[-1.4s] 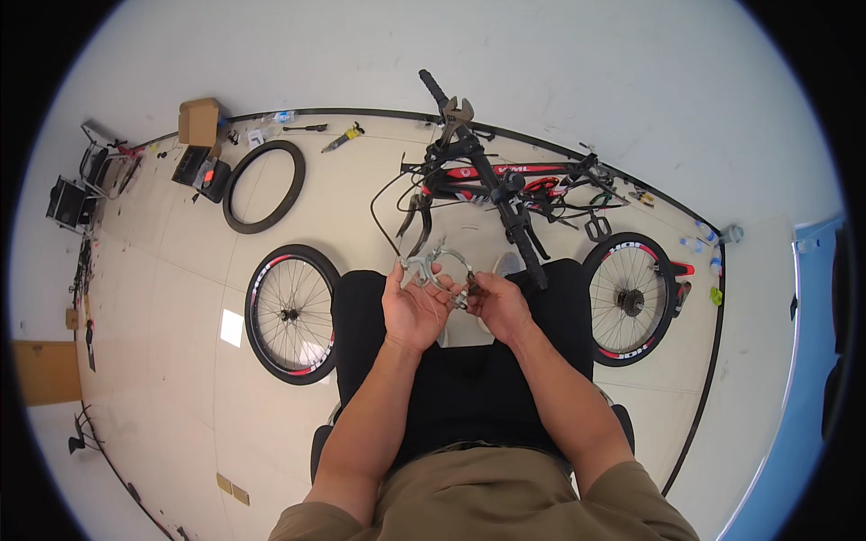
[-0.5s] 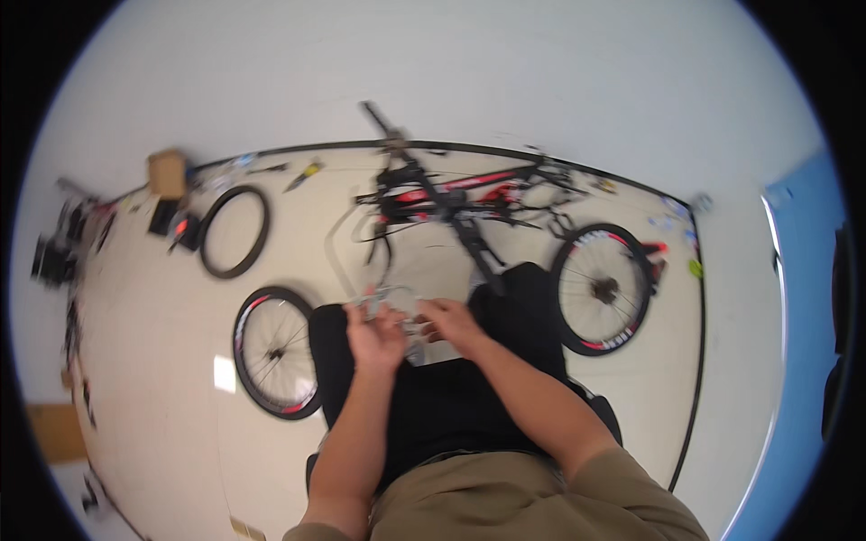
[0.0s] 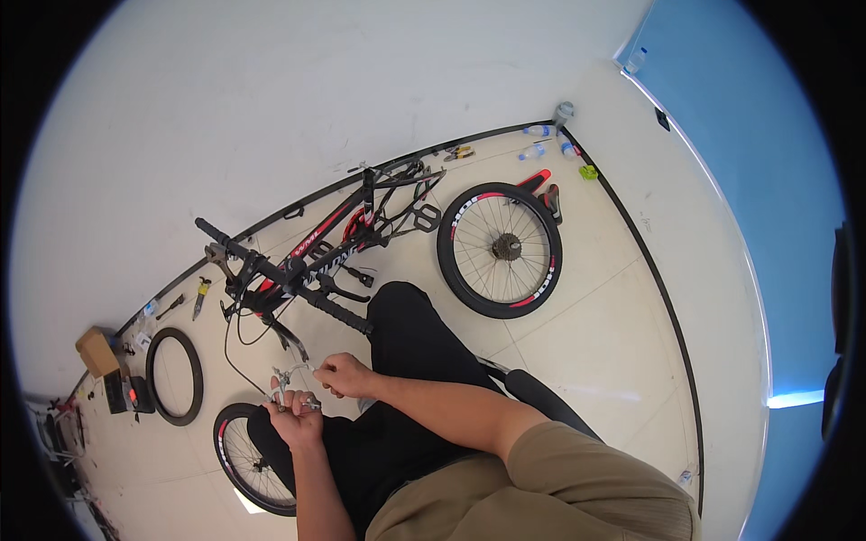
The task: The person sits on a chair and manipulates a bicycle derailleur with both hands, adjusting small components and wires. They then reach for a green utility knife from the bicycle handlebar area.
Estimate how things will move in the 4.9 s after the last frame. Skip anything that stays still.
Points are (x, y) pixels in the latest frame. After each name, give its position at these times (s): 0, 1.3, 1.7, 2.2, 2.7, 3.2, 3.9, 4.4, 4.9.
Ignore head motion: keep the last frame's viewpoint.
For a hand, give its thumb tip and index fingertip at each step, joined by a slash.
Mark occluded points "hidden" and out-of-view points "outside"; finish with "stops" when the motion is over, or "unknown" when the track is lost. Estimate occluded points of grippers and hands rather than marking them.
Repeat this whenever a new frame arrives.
silver brake caliper: (295, 383) (277, 394) (287, 391) (278, 389) stops
left hand: (263, 400)/(273, 377) (239, 406)/(255, 384) (247, 402)/(264, 384) (248, 401)/(256, 383) (248, 400)/(256, 382) (253, 399)/(261, 383) (252, 396)/(267, 373) stops
right hand: (314, 373)/(322, 382) (318, 367)/(326, 377) (324, 367)/(329, 376) (323, 379)/(320, 384) (326, 386)/(316, 384) (324, 385)/(318, 384) (319, 372)/(321, 377) unknown

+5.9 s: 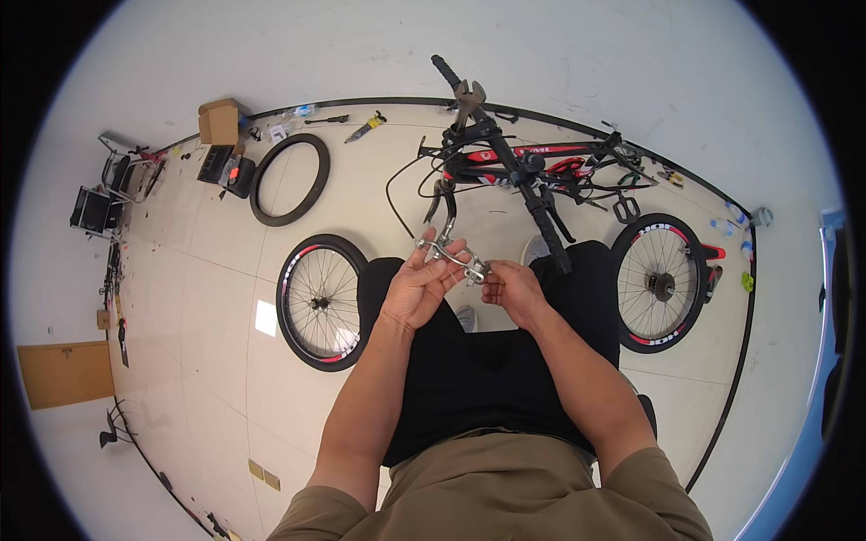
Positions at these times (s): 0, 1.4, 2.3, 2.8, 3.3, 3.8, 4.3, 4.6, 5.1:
left hand: (444, 261)/(437, 230) (448, 256)/(439, 235) (457, 261)/(427, 235) (462, 261)/(440, 250) (464, 272)/(464, 264) (463, 266)/(457, 269) (462, 266)/(455, 269) (466, 268)/(458, 273) (443, 256)/(451, 265)
right hand: (494, 263)/(483, 267) (490, 267)/(480, 276) (483, 274)/(476, 283) (487, 275)/(478, 274) stops

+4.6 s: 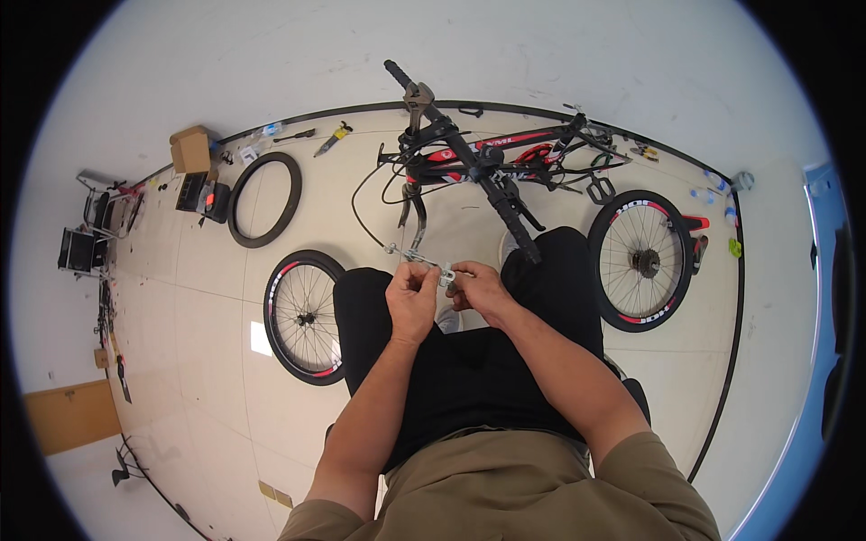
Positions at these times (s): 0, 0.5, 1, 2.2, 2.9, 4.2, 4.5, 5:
silver brake caliper: (425, 262) (427, 266) (425, 265) (410, 272) (422, 264) (447, 233) (452, 235) (457, 232)
left hand: (437, 270)/(430, 276) (413, 261)/(421, 269) (423, 262)/(421, 266) (379, 256)/(404, 274) (418, 247)/(430, 245) (439, 234)/(455, 237) (444, 235)/(458, 238) (448, 232)/(462, 234)
right hand: (455, 273)/(447, 274) (457, 272)/(450, 273) (458, 274)/(451, 275) (441, 275)/(443, 263) (600, 185)/(593, 185) (596, 176)/(599, 174) (595, 169)/(597, 169) (602, 157)/(601, 158)

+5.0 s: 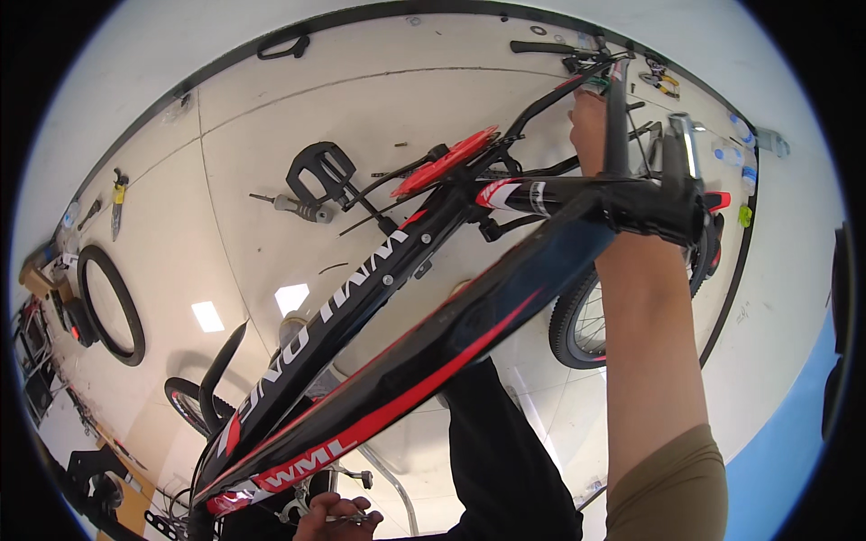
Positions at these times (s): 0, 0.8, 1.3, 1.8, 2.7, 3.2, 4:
silver brake caliper: (325, 490) (286, 500) (301, 473) (318, 495) outside outside outside
green-handled pliers: (595, 85) (595, 182) (624, 293) (662, 484) outside outside outside
black and red bicycle frame with handlebar: (419, 318) (419, 318) (419, 318) (419, 318) (419, 318) (351, 318) (299, 261)
left hand: (314, 510)/(334, 497) (233, 513)/(244, 481) (279, 475)/(287, 453) (326, 494)/(326, 473) outside outside outside
right hand: (590, 90)/(585, 89) (582, 172)/(591, 169) (657, 339)/(662, 339) (678, 532)/(676, 540) outside outside (389, 531)/(383, 513)

